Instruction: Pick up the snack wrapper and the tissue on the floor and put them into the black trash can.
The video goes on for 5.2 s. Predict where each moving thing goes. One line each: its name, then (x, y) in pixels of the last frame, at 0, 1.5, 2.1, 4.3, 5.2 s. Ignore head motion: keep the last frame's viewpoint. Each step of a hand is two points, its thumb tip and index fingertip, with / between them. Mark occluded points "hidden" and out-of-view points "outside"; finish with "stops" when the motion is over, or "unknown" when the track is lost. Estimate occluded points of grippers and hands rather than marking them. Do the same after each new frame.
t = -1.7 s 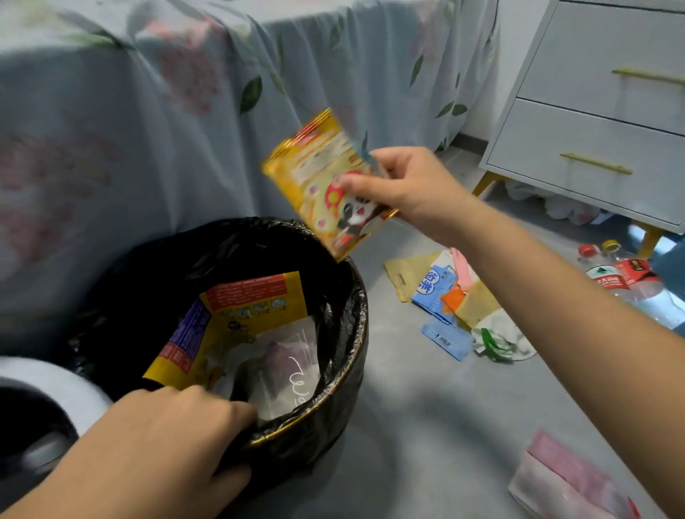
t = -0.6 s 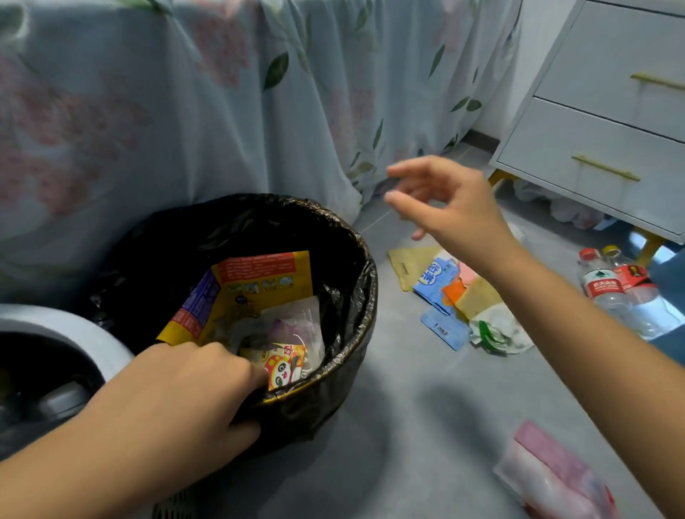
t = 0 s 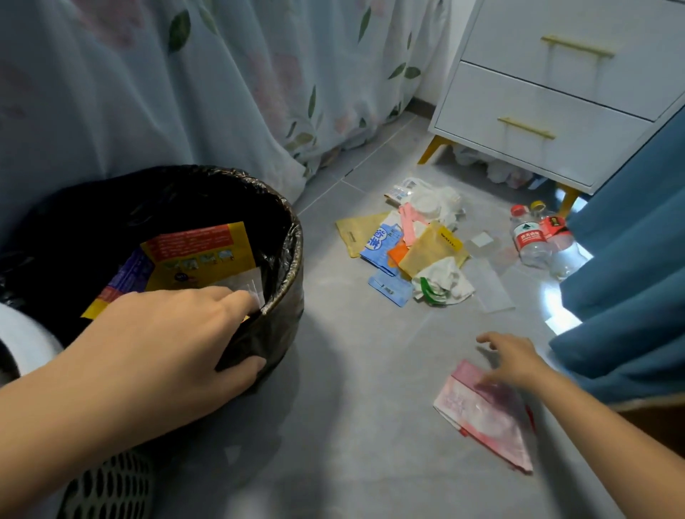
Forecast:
pink and white plastic bag: (485, 415) (399, 240) (190, 210) (237, 285) (237, 285)
crumpled white tissue with green scrap: (442, 284) (442, 284) (442, 284) hidden (274, 175)
black lined trash can: (155, 273) (155, 287) (164, 290) hidden (166, 289)
left hand: (253, 374)/(243, 321) (250, 333)/(240, 316) (245, 328)/(235, 318) unknown
right hand: (469, 387)/(475, 342) (397, 214)/(403, 207) (169, 202)/(214, 179) unknown

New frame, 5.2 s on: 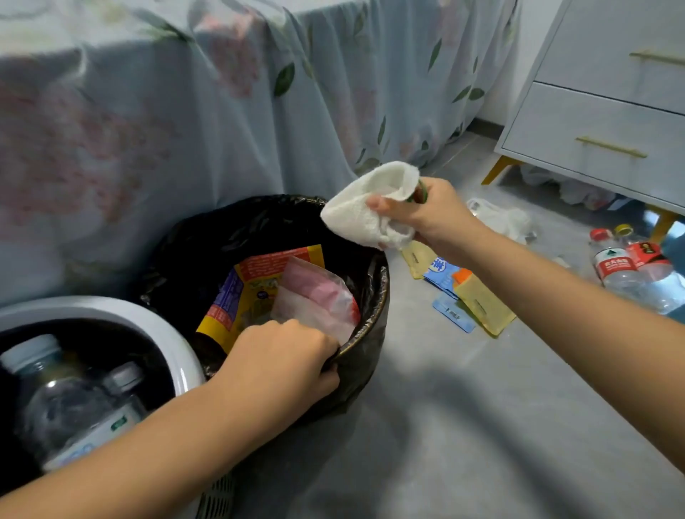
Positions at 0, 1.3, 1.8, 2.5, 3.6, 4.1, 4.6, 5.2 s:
crumpled white tissue with green scrap: (371, 205) hidden (297, 346) stops
yellow zip pouch: (485, 303) (490, 295) (497, 289) (490, 288) (403, 277) (365, 302) (357, 275) (291, 288)
black lined trash can: (268, 305) (272, 307) (276, 302) (284, 292) (266, 312) stops
left hand: (340, 350)/(318, 353) (341, 355)/(315, 359) (329, 368)/(303, 378) (329, 368)/(314, 385) (394, 271)/(347, 237) (321, 273)/(339, 268) (253, 260)/(286, 243) (259, 359)/(258, 348)
right hand: (369, 204)/(372, 198) (489, 279)/(505, 279) (479, 306)/(522, 313) (474, 301)/(512, 313) (417, 286)/(397, 269) (405, 267)/(384, 267) (369, 266)/(369, 241) (279, 275)/(265, 259)

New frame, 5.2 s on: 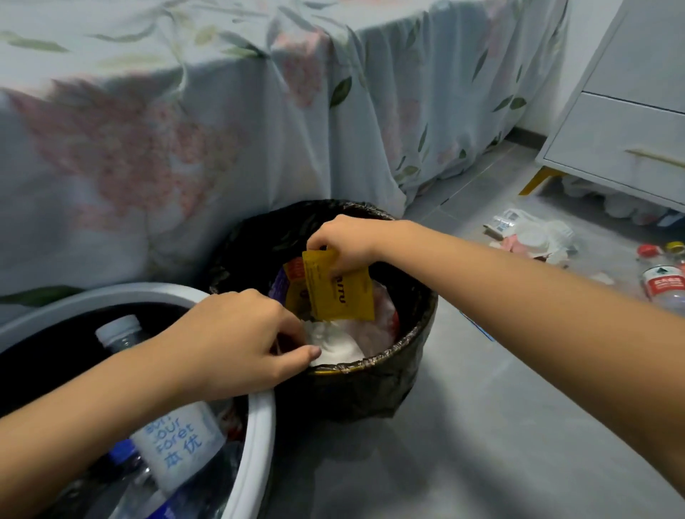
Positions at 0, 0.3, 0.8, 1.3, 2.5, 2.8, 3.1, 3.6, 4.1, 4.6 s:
yellow zip pouch: (338, 287) (351, 310) (382, 237) stops
black lined trash can: (324, 308) (324, 308) (324, 308) (324, 309) (415, 254) (415, 254) (415, 254) (415, 254) (415, 254) (474, 212)
white basket of bottles: (128, 412) (128, 412) (128, 412) (137, 408) (128, 412) (154, 397) (223, 356) (248, 317) (270, 296) (270, 296)
left hand: (323, 348)/(312, 339) (321, 355)/(305, 350) (318, 344)/(300, 351) (251, 317)/(268, 302) (225, 338)/(243, 314) (244, 315)/(265, 272) (274, 317)/(284, 288) (343, 285)/(345, 268) (522, 219)/(503, 216) (524, 227)/(497, 214)
right hand: (325, 274)/(313, 259) (335, 297)/(327, 282) (326, 234)/(329, 223) (360, 365)/(383, 354) (231, 462)/(235, 488) (297, 439)/(280, 431) (356, 384)/(352, 374) (392, 346)/(389, 332) (492, 327)/(483, 281) (608, 324)/(594, 311)

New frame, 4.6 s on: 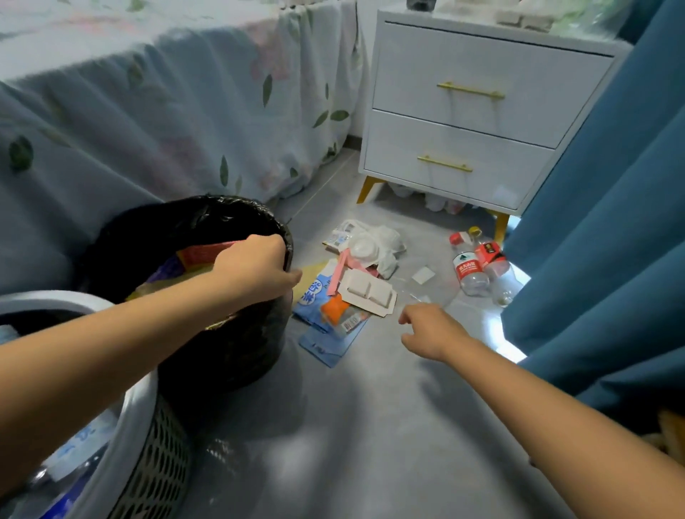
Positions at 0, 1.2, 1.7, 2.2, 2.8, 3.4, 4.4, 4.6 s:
black lined trash can: (187, 294) (229, 258) (209, 256) (176, 254) (166, 262) (183, 273) (191, 276) (189, 276)
frosted clear plastic bag: (427, 326) (427, 326) (390, 324) (315, 192) (218, 284) (235, 289) stops
white moulded packaging tray: (367, 292) (367, 292) (367, 292) (367, 292) (367, 292) (367, 292) (360, 288) (369, 268)
left hand: (301, 268)/(278, 258) (289, 267)/(275, 252) (292, 261)/(279, 263) (272, 293)/(249, 269) (211, 314)/(210, 315) (207, 328)/(195, 339) (213, 327)/(213, 338) (210, 330)/(204, 338)
right hand: (406, 333)/(400, 320) (412, 320)/(428, 309) (389, 312)/(386, 313) (323, 182)/(321, 176) (210, 290)/(214, 279) (358, 241)/(360, 226) (353, 292)/(356, 282) (366, 256)/(368, 257)

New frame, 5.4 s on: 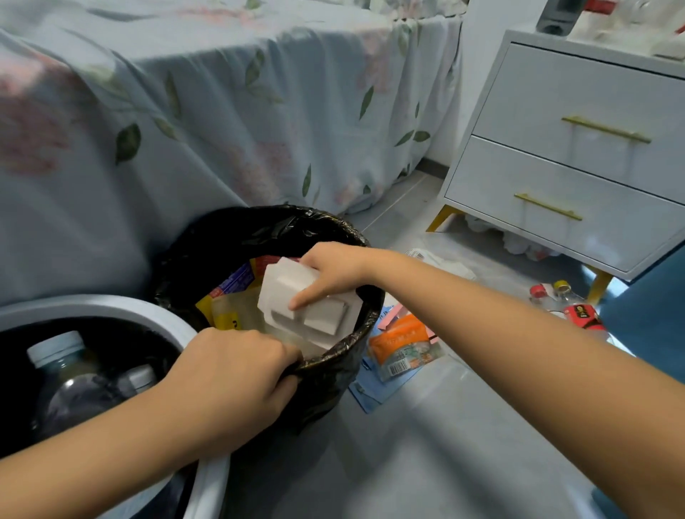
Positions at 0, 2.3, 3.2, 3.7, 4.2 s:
white moulded packaging tray: (309, 304) (317, 332) stops
long pink wrapper: (391, 317) (335, 217) (306, 322) stops
orange and clear wrapper: (402, 347) (402, 347) (402, 347) (397, 353) (420, 342)
left hand: (314, 356)/(300, 351) (295, 377)/(293, 369) (308, 367)/(304, 350) (294, 377)/(278, 380) (293, 377)/(280, 384)
right hand: (286, 305)/(311, 290) (321, 227)/(340, 242) (428, 317)/(419, 305) (391, 359)/(412, 339) (432, 336)/(431, 332)

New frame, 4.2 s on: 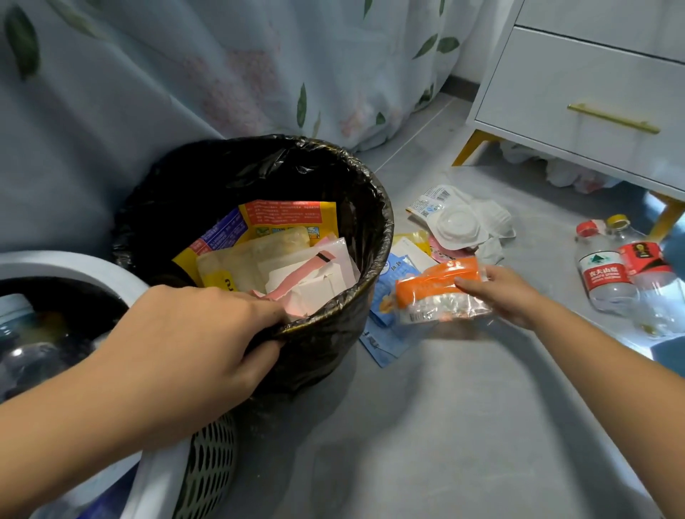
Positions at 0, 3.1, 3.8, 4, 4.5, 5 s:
orange and clear wrapper: (441, 292) (276, 265) stops
clear zip bag with white label: hidden hidden (292, 254) (289, 282) stops

